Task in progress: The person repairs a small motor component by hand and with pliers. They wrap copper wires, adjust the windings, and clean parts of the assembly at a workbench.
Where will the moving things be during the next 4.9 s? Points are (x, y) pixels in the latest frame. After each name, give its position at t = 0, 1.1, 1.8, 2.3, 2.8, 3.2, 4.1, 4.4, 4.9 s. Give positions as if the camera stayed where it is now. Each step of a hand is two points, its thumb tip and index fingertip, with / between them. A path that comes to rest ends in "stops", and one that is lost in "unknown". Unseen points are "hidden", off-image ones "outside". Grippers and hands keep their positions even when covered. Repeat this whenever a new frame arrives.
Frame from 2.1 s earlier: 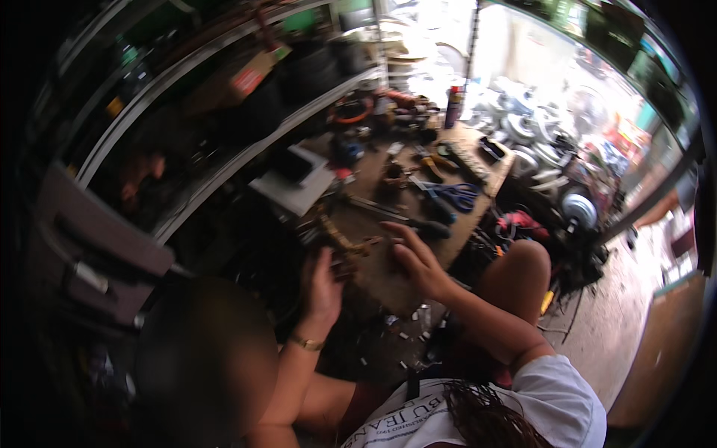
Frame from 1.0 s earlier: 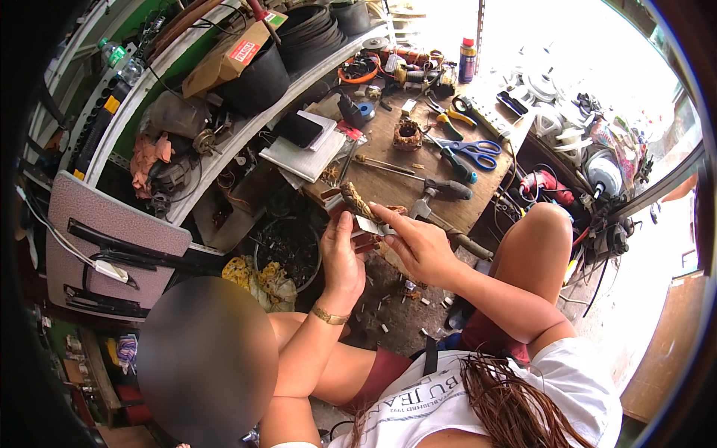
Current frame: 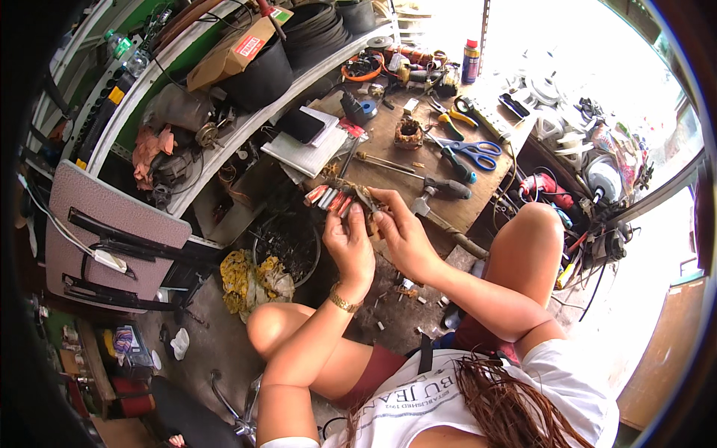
knife with dark handle: (378, 213) (409, 199) (412, 201) (404, 217) (397, 236) (386, 238) (385, 236) (394, 251) (396, 244)
ring-shaped copper motor winding: (342, 198) (393, 216) (375, 263) (359, 302) stops
small copper coil piece with white sleeves: hidden (379, 222) (367, 222) (375, 235) (364, 223) (368, 219) (367, 225) (367, 226) (342, 215)
left hand: (354, 207)/(353, 195) (391, 225)/(381, 218) (362, 218)/(364, 211) (371, 229)/(371, 224) (360, 228)/(354, 226) (369, 237)/(363, 228) (383, 241)/(370, 233) (379, 241)/(368, 240) (331, 226)/(322, 212)
right hand: (375, 218)/(372, 194) (394, 204)/(411, 203) (394, 214)/(400, 199) (393, 225)/(398, 222) (383, 245)/(385, 240) (385, 247)/(380, 205) (384, 240)/(373, 214) (392, 233)/(371, 219) (390, 248)/(390, 233)

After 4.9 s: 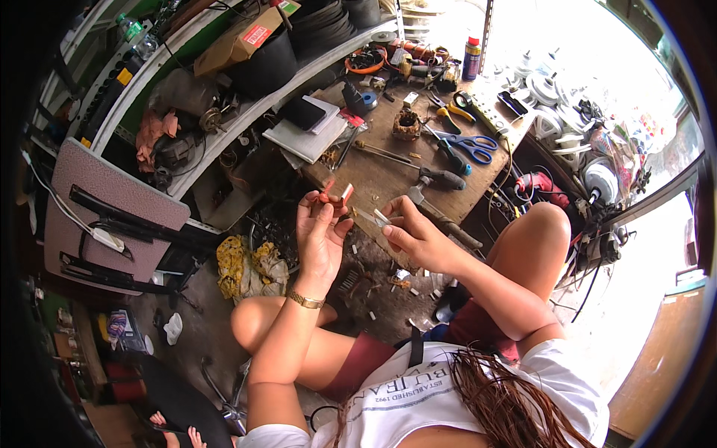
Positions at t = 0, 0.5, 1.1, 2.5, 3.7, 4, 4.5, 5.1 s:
knife with dark handle: (389, 226) (381, 221) (382, 221) (379, 233) (377, 239) (376, 238) (376, 236) (395, 247)
small copper coil piece with white sleeves: (337, 196) (353, 203) (357, 214) (351, 218) (349, 223) stops
left hand: (326, 206)/(319, 193) (343, 210)/(342, 194) (348, 215)/(354, 204) (327, 207)/(345, 202) (327, 211)/(339, 211) (326, 212)/(338, 210) (328, 215)/(337, 212) (333, 217)/(337, 210)
right hand: (382, 230)/(384, 216) (381, 230)/(371, 194) (383, 229)/(379, 211) (379, 245)/(368, 219) (375, 242)/(366, 233) (374, 247)/(365, 224) (373, 246)/(369, 225) (385, 225)/(370, 232)

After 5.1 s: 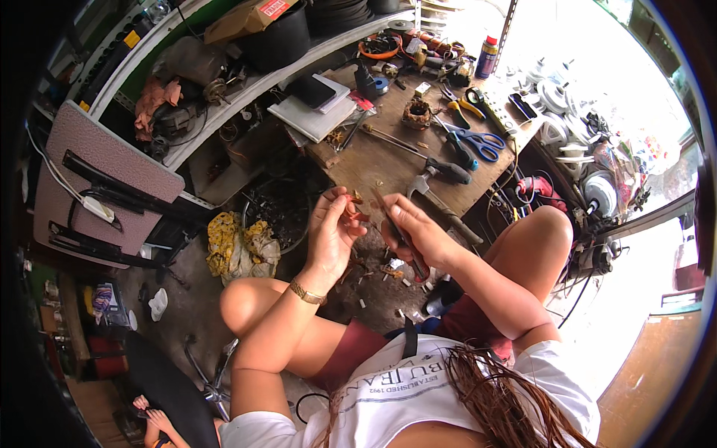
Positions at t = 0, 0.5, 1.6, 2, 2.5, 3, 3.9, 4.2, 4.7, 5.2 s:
knife with dark handle: (400, 233) (393, 228) (378, 247) (437, 201) (470, 181) (402, 227) (398, 244) (400, 234) (379, 248) (381, 249)
ring-shaped copper motor winding: (354, 271) (354, 271) (354, 271) (354, 271) (355, 260) (352, 222) (367, 267) (337, 248) (359, 239) (363, 242)
small copper coil piece with white sleeves: (354, 207) (304, 179) (240, 198) hidden hidden hidden hidden hidden hidden hidden
left hand: (339, 196)/(343, 189) (295, 178)/(294, 169) (232, 192)/(233, 190) (251, 194)/(250, 195) (357, 272)/(352, 261) (338, 231)/(340, 222) (316, 234)/(346, 220) (320, 237)/(317, 212) (337, 239)/(332, 222) (342, 240)/(337, 224)
right hand: (393, 210)/(376, 215) (387, 241)/(400, 226) (380, 245)/(358, 222) (420, 196)/(412, 177) (466, 164)/(454, 150) (388, 227)/(383, 225) (379, 253)/(364, 244) (397, 220)/(384, 200) (376, 257)/(369, 212) (377, 258)/(367, 218)

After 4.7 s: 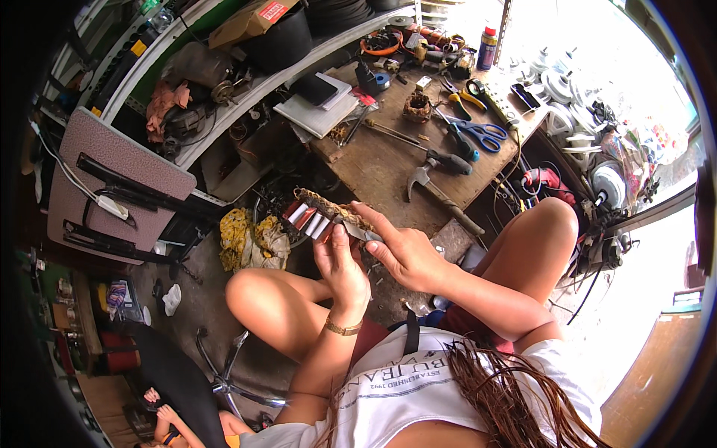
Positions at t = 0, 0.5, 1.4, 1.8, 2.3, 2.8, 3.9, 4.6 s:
knife with dark handle: (373, 236) (374, 238) (374, 235) (375, 228) (377, 231) (392, 218) (444, 157) (395, 224)
ring-shaped copper motor winding: (326, 216) (326, 218) (323, 217) (325, 214) (328, 215) (345, 220) (421, 169) (400, 175)
small copper coil piece with white sleeves: hidden hidden hidden hidden hidden hidden (347, 230) (372, 212)
left hand: (334, 229)/(330, 213) (338, 230)/(334, 214) (341, 232)/(332, 214) (347, 228)/(334, 210) (333, 218)/(331, 207) (357, 225)/(354, 210) (334, 222)/(335, 212) (360, 214)/(371, 209)
right hand: (370, 245)/(363, 202) (371, 246)/(361, 208) (368, 243)/(359, 209) (370, 237)/(361, 209) (372, 237)/(363, 210) (376, 231)/(388, 221) (431, 162)/(437, 155) (385, 237)/(382, 214)

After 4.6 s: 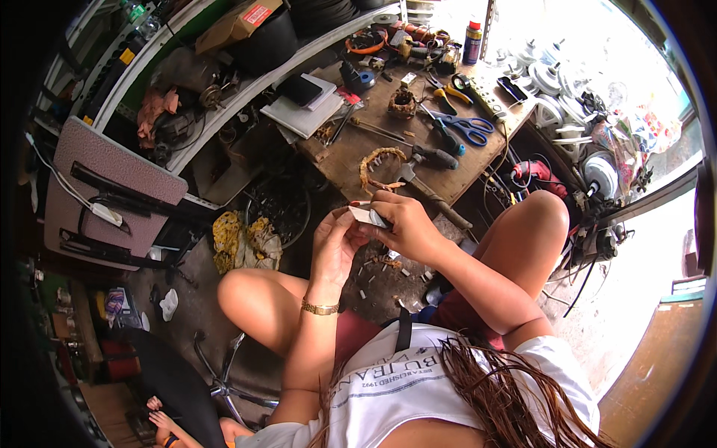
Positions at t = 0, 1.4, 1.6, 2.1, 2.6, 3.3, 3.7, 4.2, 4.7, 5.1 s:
knife with dark handle: (379, 221) (366, 231) (367, 231) (366, 231) (367, 234) (371, 244) (368, 241) (395, 256) (392, 244) (393, 244)
small copper coil piece with white sleeves: (356, 209) (346, 212) (345, 212) (343, 213) (333, 214) (344, 221) (345, 224) (341, 235) (318, 246) hidden
left hand: (344, 212)/(355, 207) (343, 231)/(338, 223) (345, 232)/(340, 224) (347, 233)/(340, 225) (341, 234)/(334, 226) (357, 236)/(347, 232) (358, 240)/(350, 248) (355, 246)/(339, 255) (318, 248)/(319, 239) (187, 170)/(179, 161)
right hand: (370, 234)/(365, 211) (362, 239)/(358, 201) (363, 239)/(355, 203) (362, 241)/(352, 207) (363, 242)/(352, 208) (363, 231)/(344, 214) (363, 228)/(348, 214) (372, 215)/(352, 213) (379, 230)/(374, 225) (381, 228)/(376, 222)

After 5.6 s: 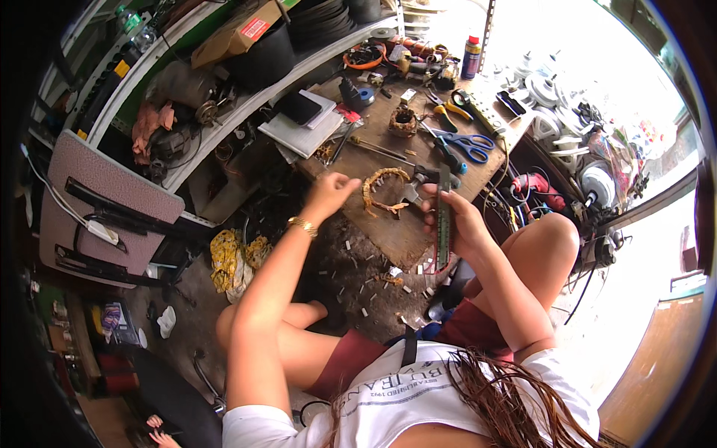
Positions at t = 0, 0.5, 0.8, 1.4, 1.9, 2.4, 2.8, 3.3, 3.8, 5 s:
knife with dark handle: (443, 218) (410, 243) (403, 227) (399, 223) (407, 220) (378, 231) (379, 229) (405, 231) (416, 213) (407, 249)
ring-shaped copper motor winding: (385, 190) (364, 211) (360, 212) (372, 225) (381, 228) (360, 207) (356, 209) (370, 206) (391, 190) (397, 184)
small copper coil piece with white sleeves: hidden hidden hidden hidden hidden hidden hidden (337, 215) (318, 206) (373, 245)
left hand: (356, 185)/(346, 184) (334, 191)/(356, 197) (348, 213)/(350, 203) (363, 228)/(366, 217) (368, 224)/(367, 219) (353, 218)/(351, 213) (356, 219)/(353, 217) (334, 208)/(336, 202) (304, 211)/(311, 195) (366, 238)/(370, 228)
right hand: (444, 193)/(428, 188) (400, 219)/(388, 215) (385, 228)/(385, 217) (376, 229)/(386, 224) (384, 211)/(384, 218) (380, 236)/(376, 203) (377, 233)/(375, 206) (395, 200)/(382, 197) (410, 177)/(405, 174) (375, 235)/(385, 254)

